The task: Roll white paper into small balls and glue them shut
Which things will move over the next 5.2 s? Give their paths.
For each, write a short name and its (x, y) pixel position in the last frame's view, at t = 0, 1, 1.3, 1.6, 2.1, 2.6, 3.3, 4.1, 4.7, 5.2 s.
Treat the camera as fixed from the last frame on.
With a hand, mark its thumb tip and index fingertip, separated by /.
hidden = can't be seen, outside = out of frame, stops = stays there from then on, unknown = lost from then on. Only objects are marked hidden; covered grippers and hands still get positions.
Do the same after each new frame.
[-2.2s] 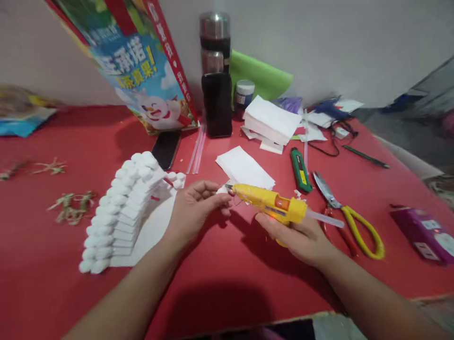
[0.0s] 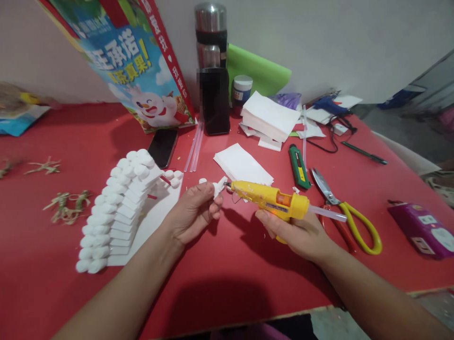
yellow hot glue gun: (277, 200) (387, 166) (381, 172) (376, 176) (369, 175) stops
small rolled white paper ball: (220, 186) (222, 189) (223, 193) (224, 195) (235, 211) (238, 208) (238, 208) (234, 201) stops
left hand: (221, 187)/(214, 196) (223, 190)/(215, 201) (222, 193)/(217, 205) (223, 197)/(219, 207) (239, 212)/(232, 216) (240, 210)/(234, 214) (241, 210)/(234, 215) (238, 201)/(231, 208) (241, 205)/(232, 207) (243, 204)/(234, 203)
right hand: (254, 211)/(262, 231) (353, 173)/(358, 191) unknown

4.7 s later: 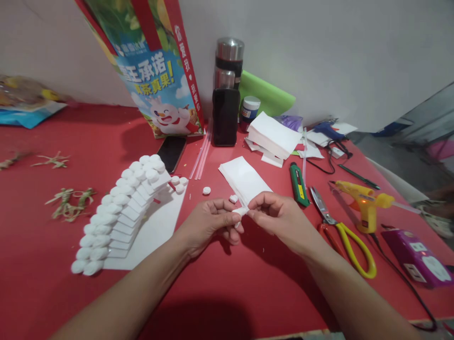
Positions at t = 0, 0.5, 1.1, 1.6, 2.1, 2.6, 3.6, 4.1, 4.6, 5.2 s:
small rolled white paper ball: (240, 212) (238, 212) (237, 210) (234, 212) (223, 205) (225, 206) (237, 215) (237, 215) (238, 211) (232, 207)
left hand: (246, 217)/(236, 218) (248, 216)/(238, 215) (245, 214)/(234, 210) (244, 219)/(231, 212) (236, 209)/(220, 207) (232, 209)/(222, 210) (248, 220)/(236, 213) (247, 222)/(236, 215) (242, 208)/(239, 211) (233, 198)/(233, 209)
right hand: (246, 214)/(248, 212) (250, 212)/(250, 216) (248, 213)/(244, 219) (255, 218)/(240, 211) (247, 222)/(227, 203) (253, 235)/(238, 195) (259, 200)/(251, 196) (237, 210)/(233, 218) (238, 216)/(236, 215) unknown

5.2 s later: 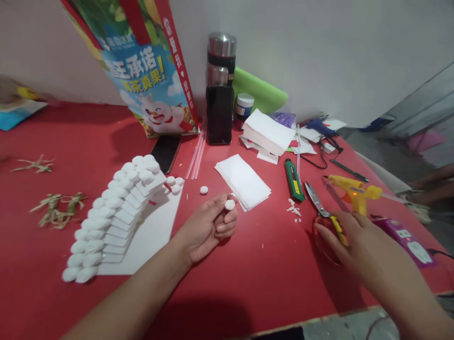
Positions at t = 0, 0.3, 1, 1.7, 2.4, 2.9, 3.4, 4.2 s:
scissors with red and yellow handles: hidden hidden (337, 223) (274, 200) (259, 209) (258, 212) (289, 192) (264, 207)
small rolled white paper ball: (230, 204) (235, 209) (238, 209) (226, 197) stops
left hand: (230, 195)/(231, 207) (237, 200)/(235, 209) (236, 204)/(238, 201) (230, 200)/(225, 192) (235, 202)/(225, 194) (236, 203)/(227, 199) (233, 200)/(226, 192) (227, 200)/(226, 195)

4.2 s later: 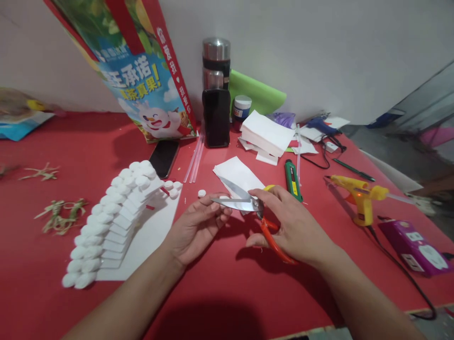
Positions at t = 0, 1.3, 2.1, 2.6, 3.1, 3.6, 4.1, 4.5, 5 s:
scissors with red and yellow handles: (260, 212) (258, 219) (259, 220) (332, 213) (327, 217) (329, 213) stops
small rolled white paper ball: (224, 200) (227, 204) (225, 209) (229, 208) (234, 209) (236, 212) (235, 210) (233, 214) (237, 217)
left hand: (223, 206)/(222, 200) (226, 211)/(220, 203) (227, 208)/(223, 206) (228, 213)/(231, 202) (233, 211)/(229, 205) (238, 224)/(237, 205) (231, 215)/(235, 206) (234, 218)/(235, 204) (235, 220)/(240, 209)
right hand: (243, 240)/(249, 195) (241, 239)/(249, 206) (247, 235)/(250, 206) (318, 215)/(326, 212) (327, 217)/(331, 218) (239, 200)/(239, 221) (240, 201)/(237, 218) (239, 202)/(232, 224) (236, 216)/(240, 223)

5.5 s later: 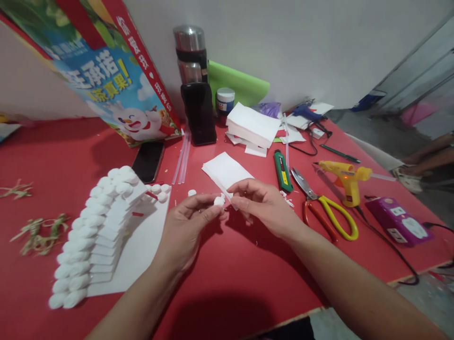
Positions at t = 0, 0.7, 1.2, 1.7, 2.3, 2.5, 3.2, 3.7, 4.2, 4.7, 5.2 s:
scissors with red and yellow handles: (316, 199) (316, 199) (318, 200) (336, 228) (270, 240) (270, 241) (291, 234) (269, 240) (271, 242) (316, 217) (329, 214)
small rolled white paper ball: (219, 201) (222, 205) (220, 203) (227, 211) (239, 221) (239, 222) (240, 225) (237, 221) (238, 223) (238, 221) (227, 214)
left hand: (224, 205)/(216, 200) (225, 208)/(220, 205) (223, 206)/(220, 203) (231, 214)/(226, 207) (243, 228)/(237, 218) (244, 229)/(239, 220) (246, 230)/(239, 218) (241, 236)/(233, 220) (246, 234)/(233, 221) (244, 228)/(236, 216) (234, 218)/(229, 213)
right hand: (230, 198)/(228, 196) (231, 193)/(230, 204) (328, 221)/(322, 204) (315, 242)/(321, 216) (258, 258)/(267, 229) (257, 258)/(267, 232) (270, 263)/(282, 221) (255, 256)/(265, 226) (260, 255)/(267, 228) (296, 229)/(307, 211) (321, 222)/(330, 214)

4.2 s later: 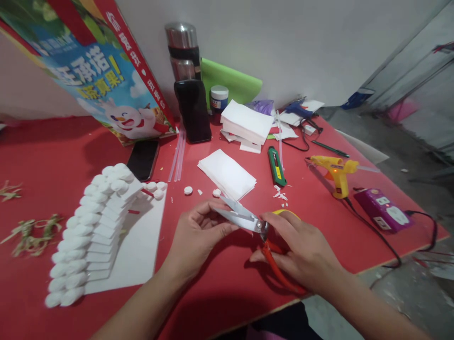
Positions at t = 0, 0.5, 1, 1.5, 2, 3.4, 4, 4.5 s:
scissors with red and yellow handles: (265, 232) (307, 208) (320, 206) (316, 203) stops
small rolled white paper ball: (233, 215) (233, 214) (222, 208) (224, 208) (224, 206) (196, 191) (198, 195) (187, 192)
left hand: (241, 226)/(229, 214) (239, 220)/(231, 209) (229, 211)/(225, 206) (226, 211)/(225, 205) (226, 210)/(227, 202) (197, 193)/(199, 190) (200, 196)/(200, 191) (189, 191)/(190, 191)
right hand: (255, 246)/(262, 220) (288, 221)/(299, 203) (312, 213)/(321, 206) (218, 217)/(221, 213) (222, 205)/(224, 212) (237, 179)/(233, 190) (230, 199)/(229, 187) (192, 222)/(193, 187)

